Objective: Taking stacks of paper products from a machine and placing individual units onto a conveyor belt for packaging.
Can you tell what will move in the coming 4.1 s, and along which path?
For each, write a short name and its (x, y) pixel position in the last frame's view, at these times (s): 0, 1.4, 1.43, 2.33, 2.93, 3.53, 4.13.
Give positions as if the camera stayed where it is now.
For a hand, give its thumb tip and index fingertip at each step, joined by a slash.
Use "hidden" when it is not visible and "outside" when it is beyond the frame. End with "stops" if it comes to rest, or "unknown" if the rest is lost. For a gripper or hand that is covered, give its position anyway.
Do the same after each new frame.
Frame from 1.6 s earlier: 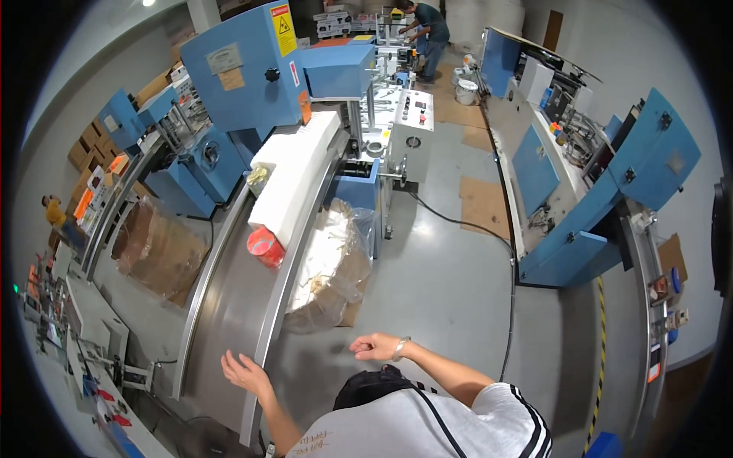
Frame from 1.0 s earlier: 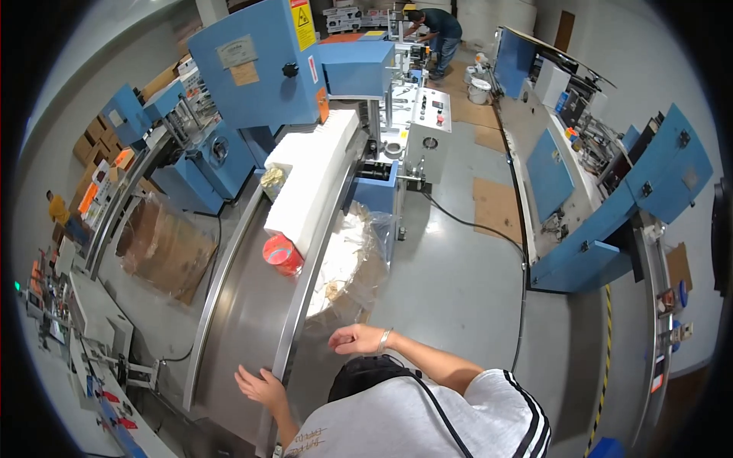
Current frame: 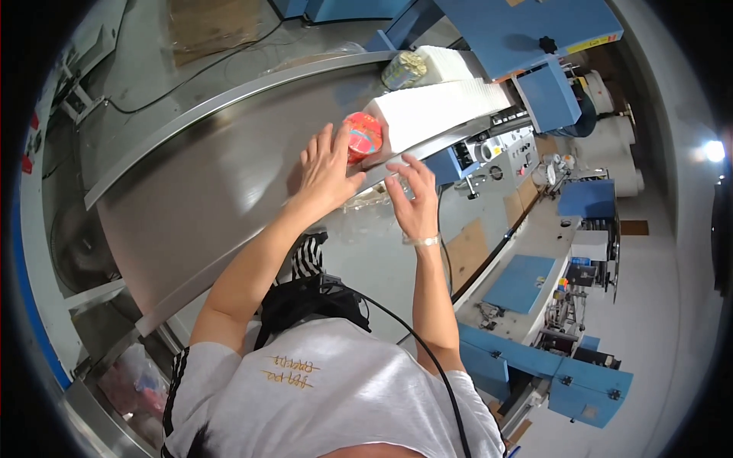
red cylindrical can: (361, 136) (275, 104) stops
long stack of white folded napkins: (418, 114) (417, 118) (415, 117) (401, 115) (403, 115) (404, 115) (397, 119)
left hand: (359, 177)/(343, 124) (351, 143)/(335, 110) (365, 160)/(349, 123) (385, 152)/(348, 127) (383, 143)/(348, 122) (387, 144)/(350, 122) (373, 133)/(348, 120)
right hand: (387, 184)/(390, 170) (396, 158)/(399, 134) (392, 159)/(395, 135) (468, 123)/(483, 114) (472, 123)/(484, 111) (477, 124)/(483, 111) (471, 108)/(472, 112)

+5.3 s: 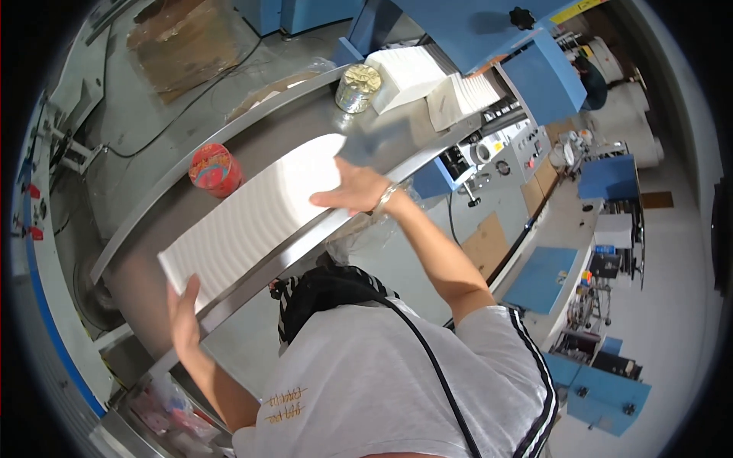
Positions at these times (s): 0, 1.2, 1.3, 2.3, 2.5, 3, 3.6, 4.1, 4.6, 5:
red cylindrical can: (215, 171) (215, 171) (204, 175) (431, 123) (432, 124) (429, 120) (428, 122) (428, 122) (428, 122) hidden
long stack of white folded napkins: (254, 218) (279, 174) (290, 165) (292, 167) (295, 171) (298, 178) (273, 183) (222, 241) (211, 228) (144, 272)
left hand: (196, 276)/(180, 261) (244, 234)/(214, 222) (242, 234)/(214, 222) (235, 241)/(202, 232) (232, 245)/(205, 237) (232, 254)/(206, 246) (227, 247)/(203, 235) (153, 301)/(155, 293) (175, 271)/(167, 255) (150, 337)/(122, 329)
right hand: (315, 199)/(339, 160) (232, 170)/(241, 117) (207, 192)/(210, 138) (425, 124)/(450, 107) (427, 129)/(453, 112) (427, 125)/(446, 107) (337, 125)/(354, 114) (286, 163)/(289, 161) (255, 198)/(255, 168) (185, 214)/(173, 181)

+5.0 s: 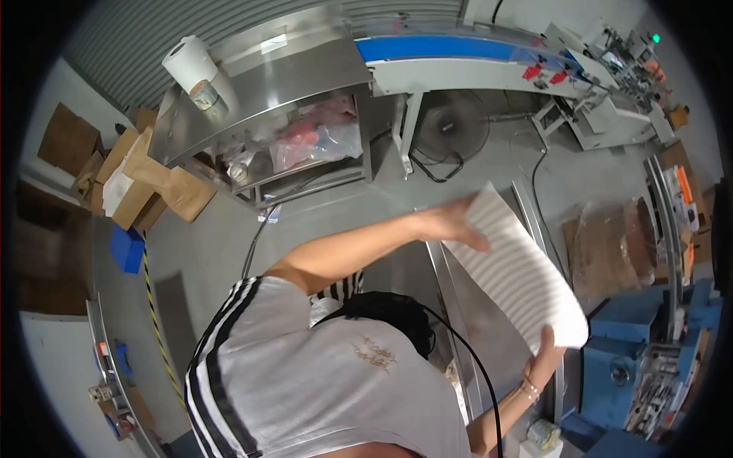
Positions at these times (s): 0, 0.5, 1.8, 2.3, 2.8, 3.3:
long stack of white folded napkins: (521, 269) (305, 95) (260, 80) (253, 96) (259, 94) (284, 76)
left hand: (480, 252)/(475, 196) (265, 105)/(265, 98) (304, 71)/(312, 70) (296, 74)/(306, 75) (191, 107)/(192, 107) (243, 75)/(228, 79)
right hand: (543, 325)/(559, 310) (351, 88)/(358, 80) (216, 94)/(206, 93) (320, 83)/(320, 76) (316, 77)/(313, 73) (346, 70)/(339, 61)

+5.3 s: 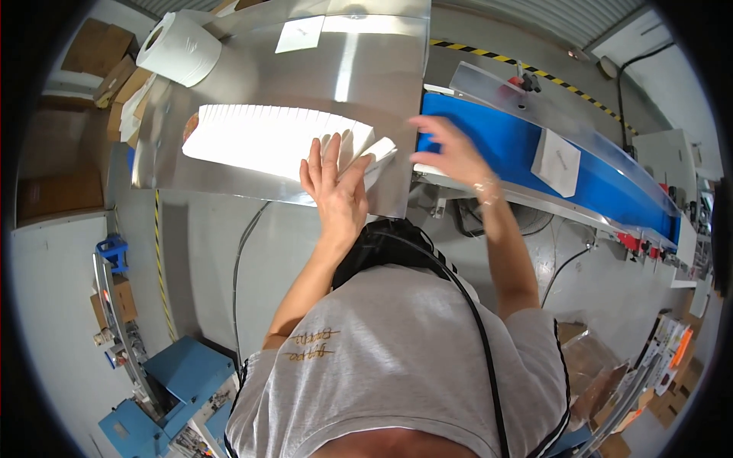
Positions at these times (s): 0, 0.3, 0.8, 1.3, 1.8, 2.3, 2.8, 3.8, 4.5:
long stack of white folded napkins: (277, 140) (278, 140) (273, 136) (276, 139) (268, 139) (260, 137) (260, 137) (249, 138) (246, 137)
small white napkin bundle: (377, 156) (428, 143) (626, 197) (626, 197) (626, 197) (626, 197) (626, 197) hidden hidden
small white napkin bundle: hidden hidden (351, 150) (493, 137) (606, 187) (606, 187) (606, 187) (606, 187) hidden
small white napkin bundle: hidden hidden hidden hidden (420, 129) (514, 142) stops
small white napkin bundle: hidden hidden hidden hidden hidden (358, 142) (485, 128) stops
small white napkin bundle: hidden hidden hidden hidden hidden hidden (349, 146) (537, 150) (537, 150)
small white napkin bundle: hidden hidden hidden hidden hidden hidden hidden (354, 138) (538, 153)
left hand: (356, 176)/(368, 156) (342, 168)/(343, 145) (346, 171)/(354, 155) (331, 168)/(338, 149) (324, 164)/(326, 144) (330, 166)/(327, 145) (317, 165)/(323, 149) (305, 158)/(306, 138) (296, 154)/(296, 133)
right hand: (422, 155)/(422, 124) (449, 132)/(455, 134) (405, 150)/(406, 117) (496, 132)/(516, 126) (451, 120)/(461, 123) (376, 148)/(374, 125) (414, 137)/(422, 109) (387, 136)/(390, 124) (380, 131)/(383, 121)

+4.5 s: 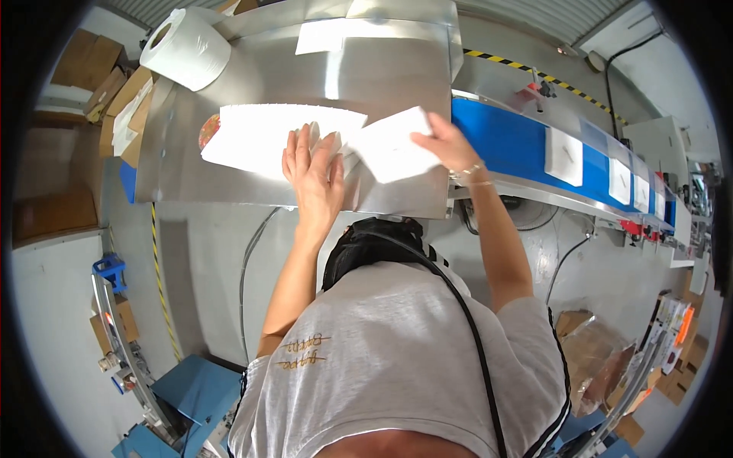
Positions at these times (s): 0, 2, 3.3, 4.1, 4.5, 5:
long stack of white folded napkins: (282, 140) (274, 134) (262, 134) (254, 133) (247, 132) (254, 132)
small white napkin bundle: (395, 145) (618, 178) (618, 178) hidden hidden hidden
small white napkin bundle: hidden (314, 139) (519, 121) stops
small white napkin bundle: hidden hidden (465, 121) (525, 131) stops
small white napkin bundle: hidden hidden hidden (468, 118) (561, 143) (561, 143)
small white napkin bundle: hidden hidden hidden hidden (229, 133) (447, 121)
left hand: (338, 159)/(339, 137) (324, 162)/(329, 145) (294, 153)/(298, 137) (283, 151)/(286, 133) (284, 149)/(278, 126) (277, 152)/(280, 135)
right hand: (417, 135)/(417, 125) (386, 144)/(383, 114) (477, 120)/(497, 107) (481, 118)/(504, 110) (338, 139)/(338, 123) (450, 115)/(466, 98)

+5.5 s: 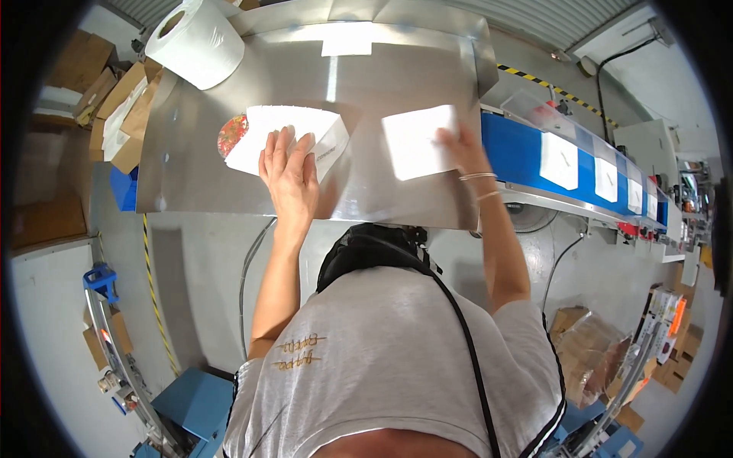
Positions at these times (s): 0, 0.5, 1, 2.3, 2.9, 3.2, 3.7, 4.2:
long stack of white folded napkins: (286, 140) (281, 138) (284, 139) (277, 129) (270, 132) (275, 128) (282, 133) (267, 128)
small white napkin bundle: (420, 142) (636, 198) (636, 198) (636, 198) (636, 198) (636, 198) hidden hidden
small white napkin bundle: hidden (335, 140) (489, 136) (644, 204) stops
small white napkin bundle: hidden hidden hidden (299, 138) (517, 142) (555, 158) stops
small white napkin bundle: hidden hidden hidden hidden (299, 137) (313, 139) (514, 137) (561, 159)
left hand: (307, 158)/(310, 136) (320, 164)/(324, 144) (300, 155)/(304, 137) (306, 156)/(301, 136) (287, 156)/(294, 140) (296, 151)/(283, 126) (275, 152)/(276, 134) (270, 148)/(242, 117)
right hand: (438, 133)/(440, 129) (379, 145)/(376, 115) (503, 131)/(514, 133) (336, 145)/(332, 118) (468, 127)/(485, 111) (334, 140)/(330, 116) (515, 129)/(537, 127) (345, 132)/(345, 120)

